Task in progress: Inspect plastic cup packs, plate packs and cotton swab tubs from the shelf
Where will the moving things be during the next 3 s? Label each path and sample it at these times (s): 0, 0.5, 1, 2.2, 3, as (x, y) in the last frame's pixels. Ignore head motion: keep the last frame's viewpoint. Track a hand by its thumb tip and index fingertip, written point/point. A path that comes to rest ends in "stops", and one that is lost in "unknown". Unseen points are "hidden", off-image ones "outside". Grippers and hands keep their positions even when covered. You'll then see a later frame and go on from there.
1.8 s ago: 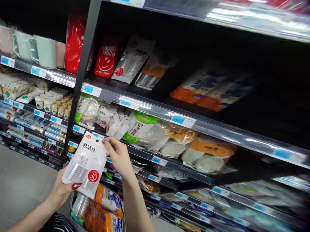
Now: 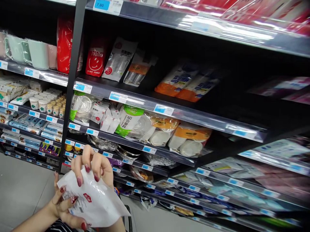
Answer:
white pack of 30 plastic cups: (92, 198) (94, 187) (84, 180) (89, 169) (97, 173)
right hand: (92, 170)/(96, 178) (100, 158)/(101, 165) (101, 142)/(99, 149) (118, 156)/(114, 151) (107, 176)/(95, 153)

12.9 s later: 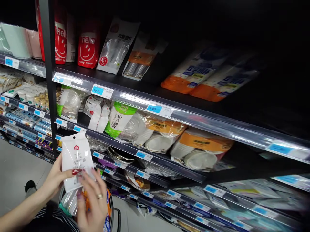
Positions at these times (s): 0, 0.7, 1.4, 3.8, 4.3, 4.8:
white pack of 30 plastic cups: (77, 162) (80, 172) (82, 180) (75, 201) stops
white pack of 30 plastic cups: (95, 117) (95, 117) (95, 117) (97, 117) (84, 133) (73, 188)
left hand: (78, 169)/(74, 151) (74, 183)/(80, 165) (73, 199)/(83, 170) (99, 110)/(94, 113) (79, 115)/(82, 116) (73, 149)/(71, 156)
right hand: (82, 189)/(84, 172) (91, 188)/(92, 174) (89, 198)/(91, 180) unknown

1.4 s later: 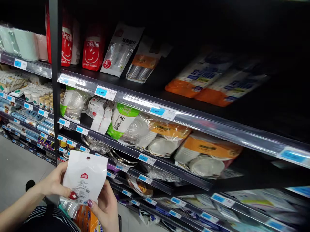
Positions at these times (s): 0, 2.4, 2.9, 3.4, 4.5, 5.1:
white pack of 30 plastic cups: (84, 179) (76, 200) stops
white pack of 30 plastic cups: (97, 119) (100, 118) (87, 131) (76, 185) (90, 174) (77, 156)
left hand: (75, 195)/(85, 168) (102, 111)/(97, 114) (83, 115)/(86, 116) (76, 147)/(74, 154) (79, 183)/(80, 154) (76, 163)/(75, 153)

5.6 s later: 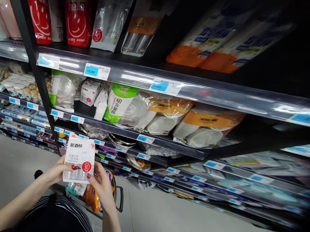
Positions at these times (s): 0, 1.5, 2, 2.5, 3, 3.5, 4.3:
white pack of 30 plastic cups: (79, 160) (82, 187) stops
white pack of 30 plastic cups: (101, 106) (101, 106) (100, 100) (83, 140) (75, 169) (61, 160) (81, 154)
left hand: (76, 168)/(79, 157) (64, 139)/(69, 133) (105, 110)/(96, 100) (77, 140)/(78, 128) (64, 170)/(65, 144) (58, 170)/(58, 158) (61, 184)/(53, 151)

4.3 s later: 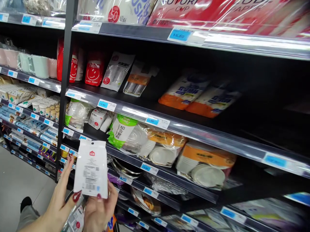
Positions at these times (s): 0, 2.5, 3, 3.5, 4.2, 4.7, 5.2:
white pack of 30 plastic cups: (92, 168) hidden hidden hidden hidden (81, 213) (81, 213)
white pack of 30 plastic cups: (97, 119) (100, 116) (100, 117) (102, 190) (90, 186) (85, 185) (94, 184)
left hand: (77, 189)/(71, 159) (104, 122)/(96, 110) (104, 124)/(95, 110) (92, 172)/(107, 152) (87, 164)/(89, 154) (80, 155)/(81, 163) (79, 159)/(81, 148)

